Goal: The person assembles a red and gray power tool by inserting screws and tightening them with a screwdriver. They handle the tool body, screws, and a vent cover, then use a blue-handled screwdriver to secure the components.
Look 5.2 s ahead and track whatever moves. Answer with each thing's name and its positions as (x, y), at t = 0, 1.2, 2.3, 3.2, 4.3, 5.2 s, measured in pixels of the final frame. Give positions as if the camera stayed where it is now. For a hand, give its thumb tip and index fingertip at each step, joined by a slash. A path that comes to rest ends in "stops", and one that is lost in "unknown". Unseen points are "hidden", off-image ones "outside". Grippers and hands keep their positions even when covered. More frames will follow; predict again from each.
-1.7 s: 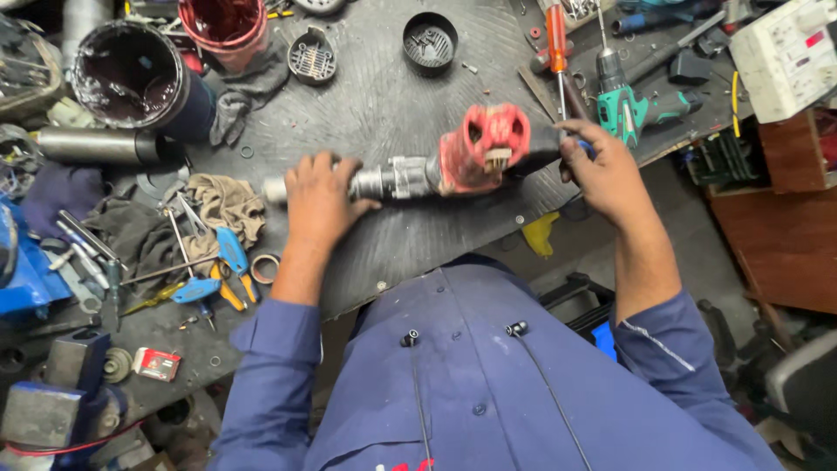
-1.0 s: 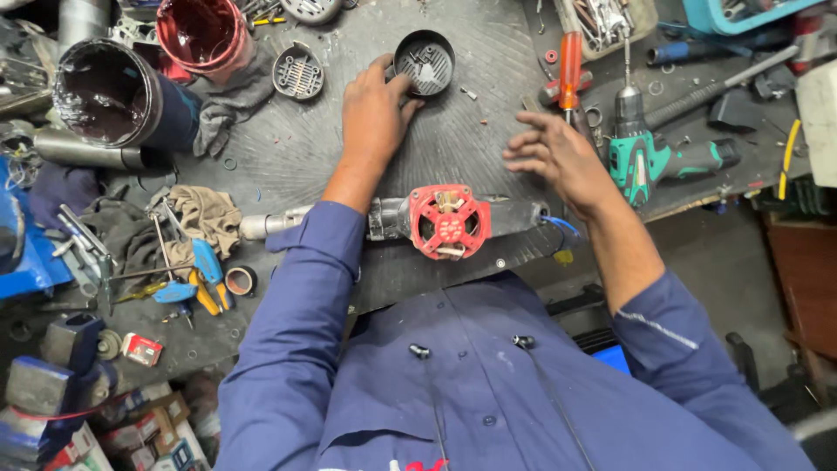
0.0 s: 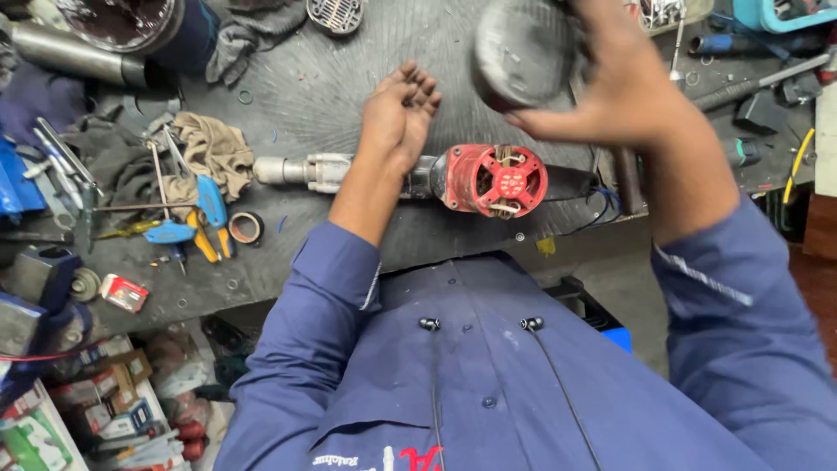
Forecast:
black round vent cap: (523, 52) (575, 93) (446, 107) stops
gray slotted vent cover: (335, 12) (335, 12) (505, 164) (509, 181) stops
small metal screw: hidden hidden hidden hidden (396, 242) (542, 228)
left hand: (415, 74)/(418, 50) (394, 97)/(406, 97) (463, 204)/(473, 195) (370, 192)/(380, 185) (386, 228)/(397, 237) (389, 264)/(424, 231)
right hand: (507, 122)/outside (629, 47)/(583, 46) (484, 245)/(553, 134) (512, 231)/(496, 161) (417, 270)/(413, 255) (538, 239)/(548, 230)

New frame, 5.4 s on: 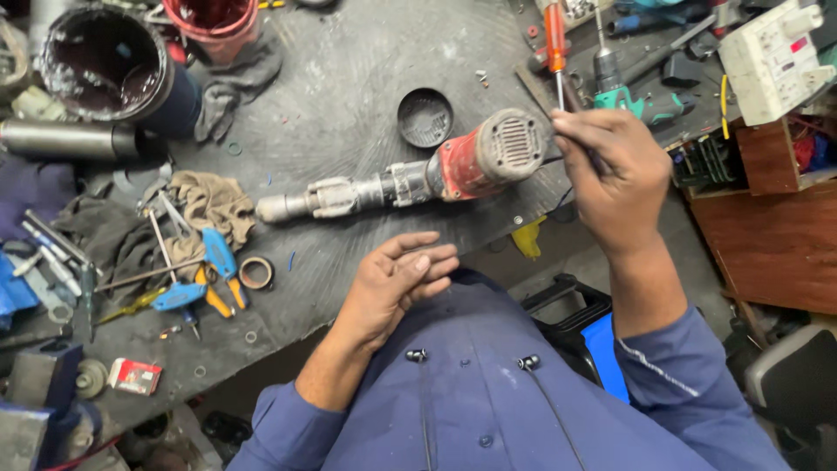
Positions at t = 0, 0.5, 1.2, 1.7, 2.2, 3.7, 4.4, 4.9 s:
small metal screw: (555, 116) (529, 118) hidden hidden hidden hidden hidden hidden
small metal screw: hidden hidden hidden hidden hidden (480, 214) (429, 176) (508, 125)
left hand: (422, 257)/(432, 237) (416, 225)/(418, 219) (506, 173)/(496, 160) (510, 174)/(495, 159) (471, 184)/(462, 139) (498, 207)/(484, 177) (428, 183)/(427, 167) (505, 131)/(501, 114)
right hand: (559, 137)/(562, 126) (557, 135)/(536, 117) (556, 135)/(550, 120) (538, 137)/(569, 115) (545, 226)/(551, 199) (533, 192)/(537, 173) (577, 159)/(550, 149) (554, 166)/(561, 152)

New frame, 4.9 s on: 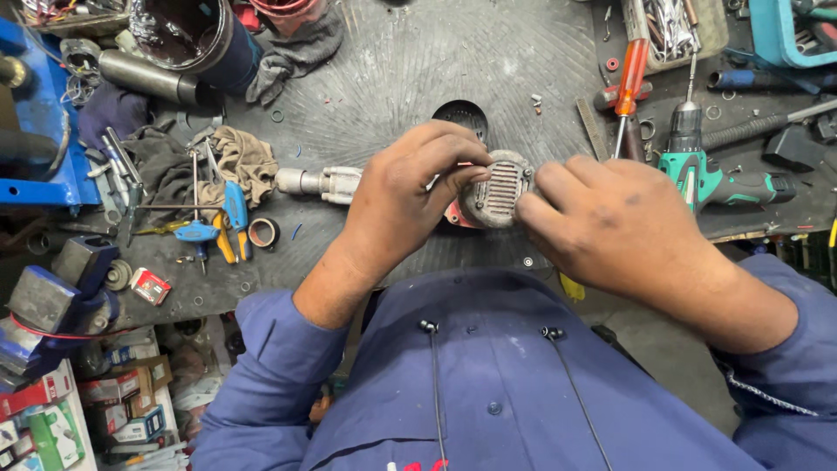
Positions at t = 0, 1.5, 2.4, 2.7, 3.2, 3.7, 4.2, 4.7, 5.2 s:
red and gray power tool: (451, 209) (451, 209) (462, 212) (467, 214) (505, 218) (463, 214) (461, 209) (581, 219) (453, 203)
orange-handled screwdriver: (628, 96) (655, 45) outside outside (498, 315) (593, 246) (534, 25) (580, 155) outside
right hand: (538, 222)/(547, 210) (649, 86)/(669, 58) (520, 218)/(517, 127) (521, 219)/(503, 155) (517, 218)/(503, 155) (514, 214)/(507, 165) (517, 217)/(508, 160) (536, 227)/(546, 138) (515, 222)/(508, 167)

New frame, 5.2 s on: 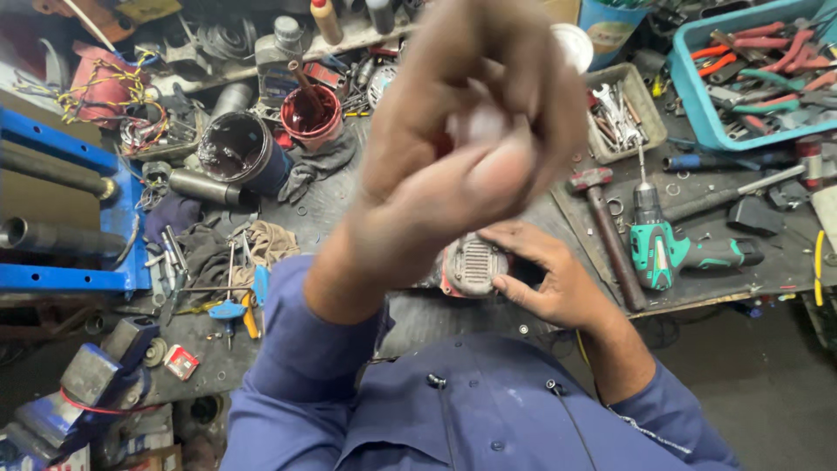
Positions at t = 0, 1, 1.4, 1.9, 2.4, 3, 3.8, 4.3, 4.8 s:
red and gray power tool: (443, 272) (443, 284) (438, 275) (436, 275) (439, 280) (451, 297) (461, 293) (479, 264) (437, 269)
orange-handled screwdriver: (479, 128) (510, 139) hidden hidden hidden hidden hidden (433, 185) hidden
left hand: (506, 96)/(523, 143) (564, 141)/(578, 95) (560, 130)/(576, 147) (526, 91)/(553, 95) (464, 72)/(497, 94) (451, 134)/(492, 155) (455, 145)/(499, 157) (414, 146)/(468, 178) (513, 190)/(481, 232)

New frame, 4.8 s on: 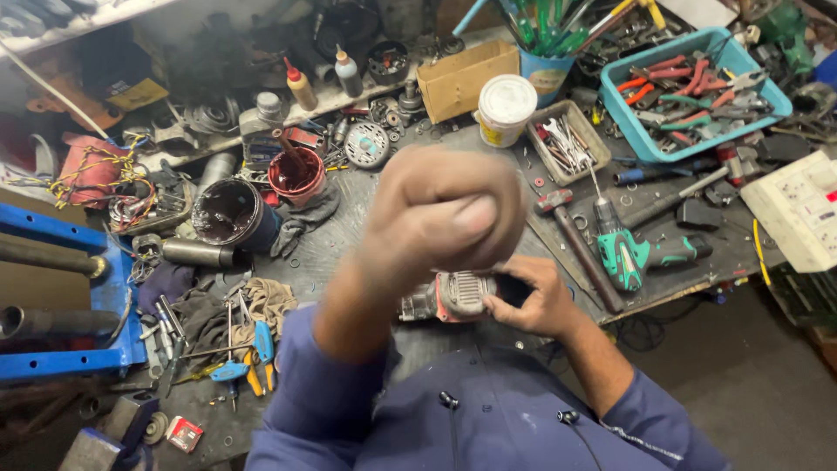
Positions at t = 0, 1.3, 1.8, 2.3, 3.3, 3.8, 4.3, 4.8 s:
red and gray power tool: (435, 300) (442, 302) (442, 301) (440, 296) (520, 296) (528, 289) (452, 307) (422, 300)
orange-handled screwdriver: hidden (471, 278) (466, 266) (462, 255) (450, 306) (462, 323) (474, 273) (604, 347)
left hand: (511, 214)/(488, 250) (507, 169)/(515, 227) (472, 179)/(477, 245) (491, 162)/(489, 216) (494, 308)/(514, 296) (516, 327)/(531, 307) (443, 254)/(462, 226) (699, 398)/(633, 335)
right hand: (486, 300)/(482, 269) (490, 301)/(483, 270) (490, 300)/(481, 268) (489, 298)/(483, 268) (494, 295)/(495, 284) (493, 315)/(494, 283) (493, 309)/(483, 272) (496, 313)/(488, 272)

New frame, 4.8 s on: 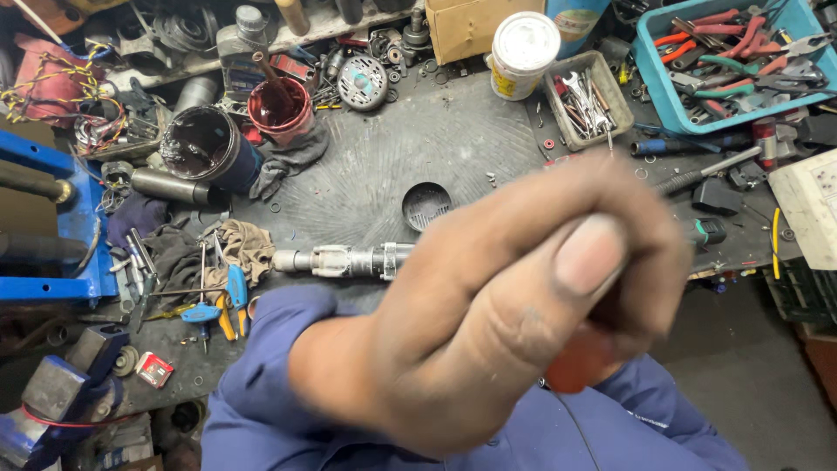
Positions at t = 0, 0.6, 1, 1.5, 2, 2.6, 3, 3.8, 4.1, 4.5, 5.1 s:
red and gray power tool: (399, 260) (366, 258) (370, 258) (343, 260) (344, 260) (368, 267) (383, 264) (412, 255) (394, 257) (319, 254) (355, 265)
orange-handled screwdriver: (579, 360) (524, 231) (516, 205) (507, 170) (512, 171) (582, 223) (491, 237) (587, 245) (549, 235) hidden hidden
left hand: (703, 459)/(621, 345) (630, 205)/(592, 197) (644, 241)/(602, 237) (593, 141)/(576, 173) (539, 155)/(545, 188) (632, 213)/(611, 266) (543, 208)/(568, 202) (645, 298)/(648, 275) (597, 251)/(607, 230) (648, 297)/(661, 316) (531, 217)/(557, 222)
right hand: (477, 282)/(474, 237) (480, 284)/(481, 231) (479, 285)/(483, 227) (483, 277)/(478, 225) (479, 280)/(478, 231) (471, 272)/(474, 222) (482, 260)/(477, 223) (477, 266)/(474, 227) (483, 273)/(479, 236) (486, 267)/(481, 230) (488, 251)/(479, 220)

